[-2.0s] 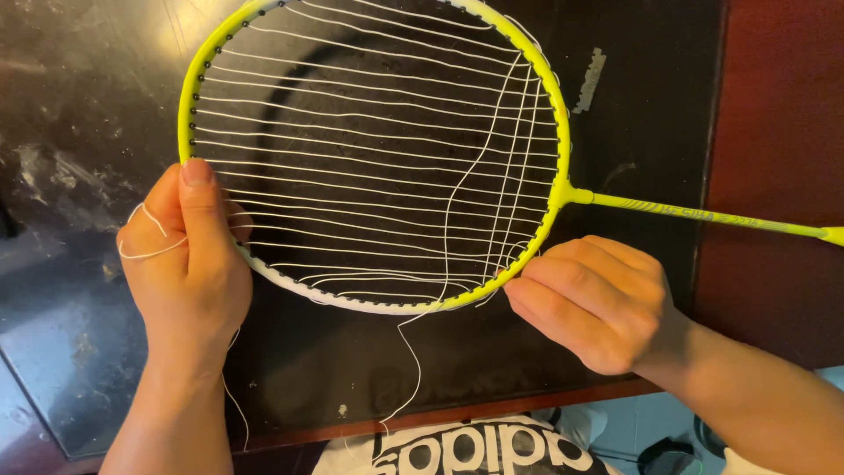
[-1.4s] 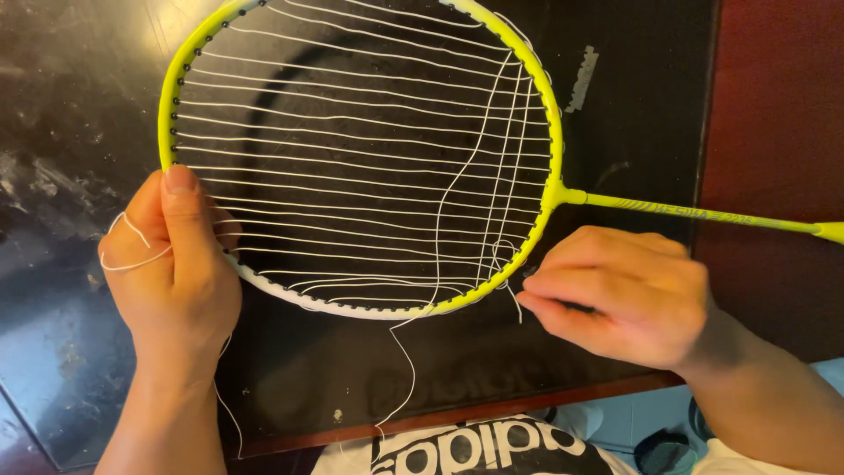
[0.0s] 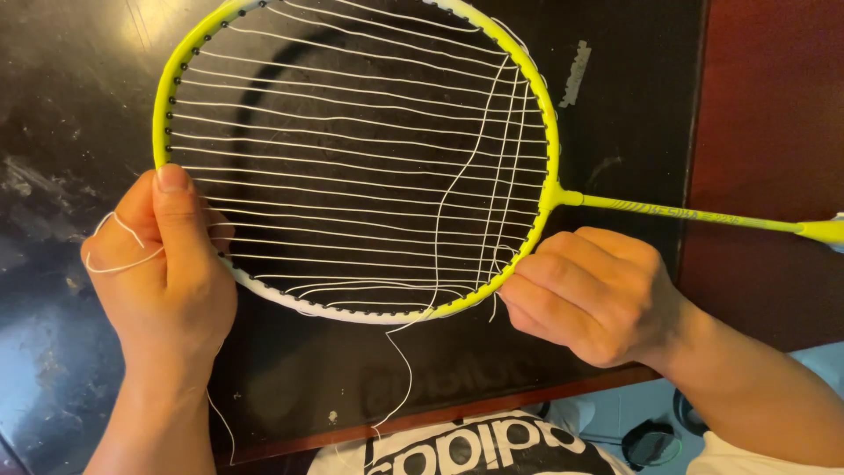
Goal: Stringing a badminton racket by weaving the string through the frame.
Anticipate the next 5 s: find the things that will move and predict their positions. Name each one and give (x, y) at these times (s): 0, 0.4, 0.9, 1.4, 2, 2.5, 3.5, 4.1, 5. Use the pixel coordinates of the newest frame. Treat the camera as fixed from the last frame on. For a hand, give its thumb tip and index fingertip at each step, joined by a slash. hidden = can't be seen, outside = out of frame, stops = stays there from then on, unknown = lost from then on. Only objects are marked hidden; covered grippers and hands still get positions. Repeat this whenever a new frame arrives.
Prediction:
yellow and white badminton racket: (356, 156) (349, 162) (336, 160) (308, 162) (287, 161) (324, 145) (363, 133) (295, 164) (337, 118)
white racket string: (429, 310) (418, 316) (410, 318) (418, 329) (421, 335) (431, 312) (432, 306) (427, 346) (433, 292)
left hand: (170, 165)/(212, 226) (160, 164)/(204, 227) (132, 172)/(189, 225) (81, 225)/(162, 266) (34, 301)/(135, 291) (71, 223)/(168, 251) (136, 168)/(199, 212) outside/(74, 324) (96, 211)/(184, 232)
right hand: (509, 289)/(506, 279) (492, 300)/(503, 292) (508, 297)/(488, 288) (517, 312)/(495, 299) (509, 317)/(491, 305) (527, 298)/(509, 289) (532, 319)/(525, 308) (536, 356)/(530, 343) (533, 280)/(524, 271)

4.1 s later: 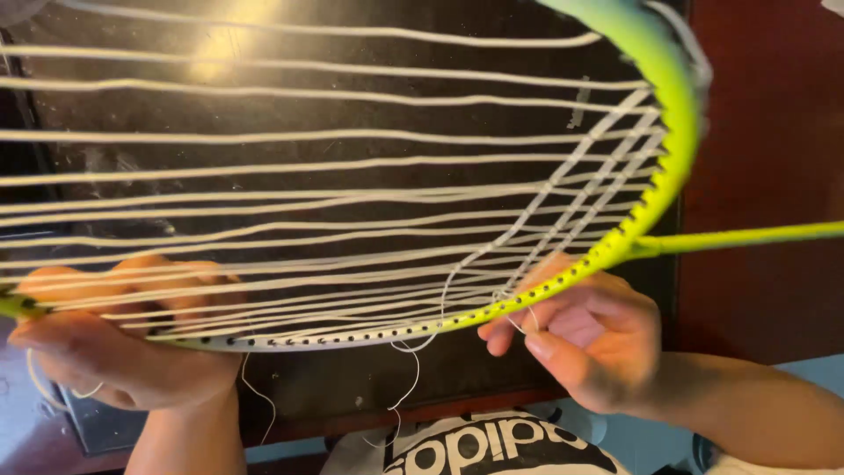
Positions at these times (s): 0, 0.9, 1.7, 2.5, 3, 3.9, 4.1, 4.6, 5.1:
yellow and white badminton racket: (323, 172) (360, 126) (381, 137) (393, 141) stops
white racket string: (439, 323) (443, 282) (449, 289) (451, 294) (450, 289) (443, 286) (445, 283) (451, 278) (455, 280)
left hand: (74, 314)/(138, 305) (168, 205)/(230, 228) (187, 206)/(239, 215) (202, 196)/(247, 219) (207, 204)/(248, 226) (201, 205)/(245, 226) (204, 204)/(246, 225) (219, 197)/(258, 221) (218, 195)/(254, 216)
right hand: (535, 334)/(529, 322) (533, 275)/(524, 266) (538, 276)/(550, 258) (543, 342)/(557, 338) (542, 291)/(563, 308) (530, 274)/(534, 264) (511, 274)/(540, 288) (519, 267)/(575, 281) (529, 268)/(587, 280)

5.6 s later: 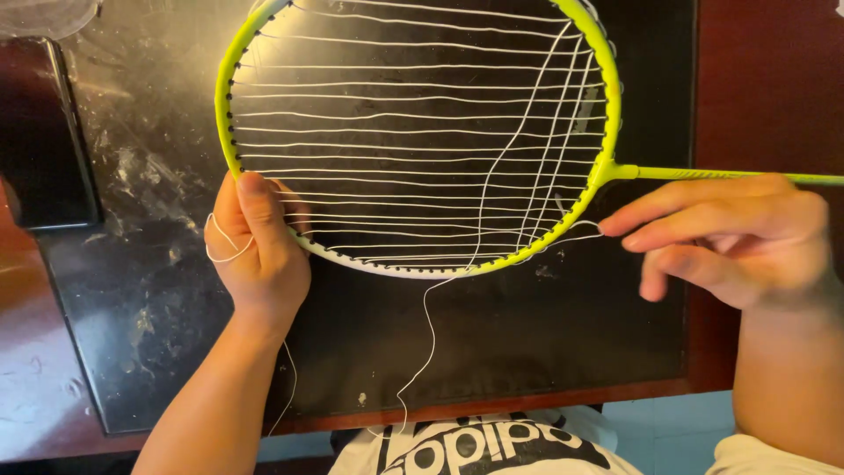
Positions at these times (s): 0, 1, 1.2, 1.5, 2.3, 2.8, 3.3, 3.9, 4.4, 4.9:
yellow and white badminton racket: (418, 129) (419, 114) (434, 115) (439, 123) (448, 164) (441, 166) (439, 166) (430, 175) stops
white racket string: (470, 268) (466, 264) (473, 264) (483, 269) (474, 288) (508, 285) (511, 293) (515, 300) stops
left hand: (251, 179)/(286, 200) (447, 296)/(435, 344) (453, 313)/(435, 361) (457, 342)/(439, 387) (456, 372)/(438, 352) (496, 391)/(488, 388) (498, 393)/(484, 384) (509, 437)/(497, 410) (507, 433)/(498, 406) (527, 410)/(512, 379)
right hand: (652, 253)/(640, 238) (620, 175)/(660, 186) (621, 171)/(665, 187) (623, 174)/(667, 186) (603, 223)/(605, 193) (584, 197)/(580, 180) (590, 256)/(607, 236) (590, 192)/(613, 173) (586, 193)/(616, 183) (603, 194)/(625, 174)

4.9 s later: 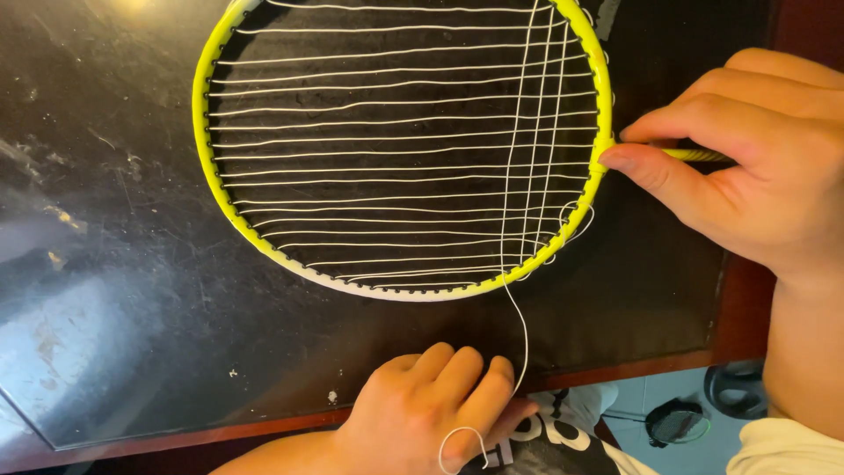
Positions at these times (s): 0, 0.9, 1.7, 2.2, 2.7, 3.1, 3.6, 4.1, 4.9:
yellow and white badminton racket: (402, 137) (394, 160) stops
white racket string: (505, 284) (501, 295) (501, 301) (499, 304) stops
left hand: (514, 408)/(498, 375) (477, 422)/(466, 401) (515, 442)/(501, 420) (507, 445)/(515, 418) outside/(504, 470) outside/(482, 469) outside/(501, 468) outside/(511, 462) (455, 344)/(465, 303)
right hand: (614, 156)/(645, 130) (530, 464)/(507, 434) (566, 461)/(564, 429) (589, 432)/(551, 397) (591, 416)/(560, 366) (598, 382)/(581, 328) (599, 369)/(576, 319) (596, 383)/(571, 334) (530, 307)/(551, 290)

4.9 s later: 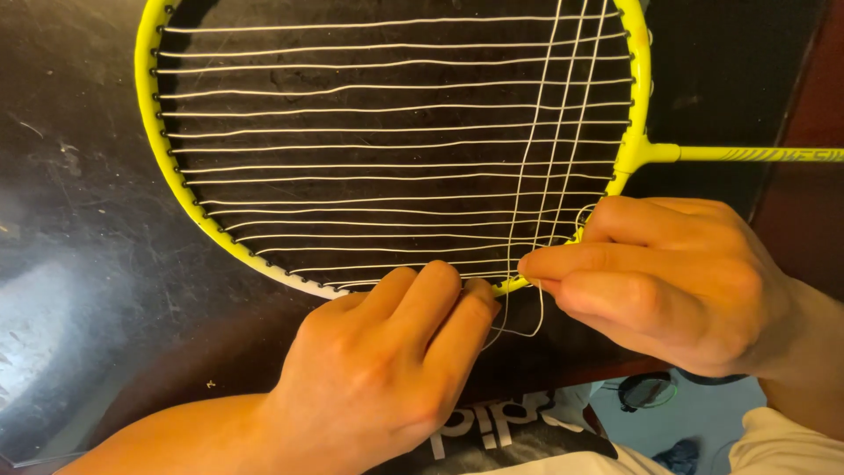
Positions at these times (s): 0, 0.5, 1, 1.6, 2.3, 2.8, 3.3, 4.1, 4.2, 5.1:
yellow and white badminton racket: (393, 125) (391, 128) (384, 127) (380, 129) (378, 124) (377, 116) (371, 115) (369, 118) (369, 118) (376, 117)
white racket string: (508, 297) (506, 297) (507, 294) (501, 295) (490, 288) (492, 256) (483, 224) (485, 220) (486, 215) (492, 211)
left hand: (462, 336)/(474, 292) (463, 334)/(474, 294) (464, 322)/(476, 292) (461, 318)/(475, 284) (461, 316)/(452, 316) (480, 294)/(476, 267) (472, 301)/(460, 281) (476, 304)/(469, 284) (474, 305)/(475, 280) (478, 308)/(481, 287)
right hand: (545, 291)/(576, 278) (563, 295)/(559, 274) (547, 298)/(535, 272) (526, 286)/(514, 264) (513, 278)/(509, 250) (524, 281)/(528, 246) (554, 286)/(556, 261) (555, 289)/(556, 262) (553, 288)/(558, 263) (554, 276)/(550, 261)

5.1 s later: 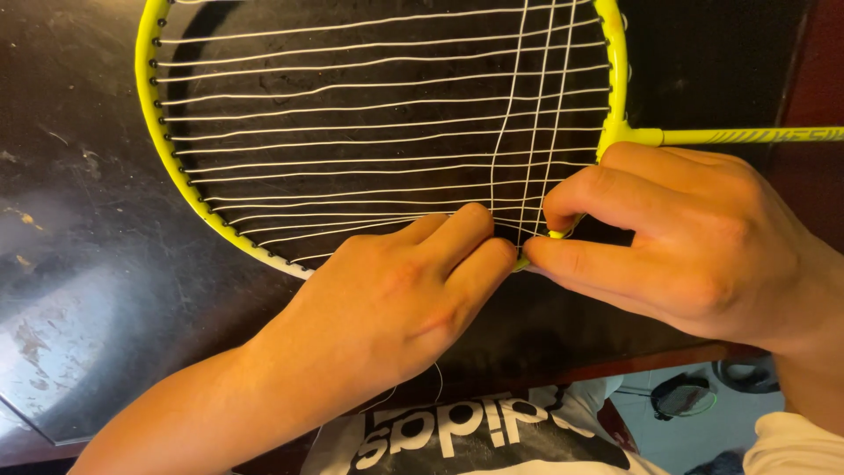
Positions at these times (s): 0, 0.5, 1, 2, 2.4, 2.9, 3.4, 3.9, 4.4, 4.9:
yellow and white badminton racket: (381, 112) (382, 112) (378, 115) (374, 106) (395, 93) (396, 102) (397, 103) (398, 107) stops
white racket string: (492, 198) (477, 198) (479, 198) (479, 189) (493, 185) (499, 190) (499, 191) (502, 197) (504, 198) (504, 186)
left hand: (480, 291)/(482, 270) (471, 300)/(477, 273) (474, 294)/(487, 269) (477, 270)/(479, 244) (511, 276)/(507, 249) (526, 281)/(518, 262) (524, 287)/(517, 266) (518, 304)/(519, 278) (519, 306)/(534, 280) (519, 310)/(523, 276)
right hand: (555, 260)/(549, 244) (548, 262)/(548, 246) (555, 263)/(549, 246) (543, 244)/(561, 225) (544, 298)/(523, 263) (548, 275)/(523, 260) (554, 281)/(529, 261) (554, 283)/(531, 262) (548, 282)/(532, 263) (546, 283)/(530, 262)

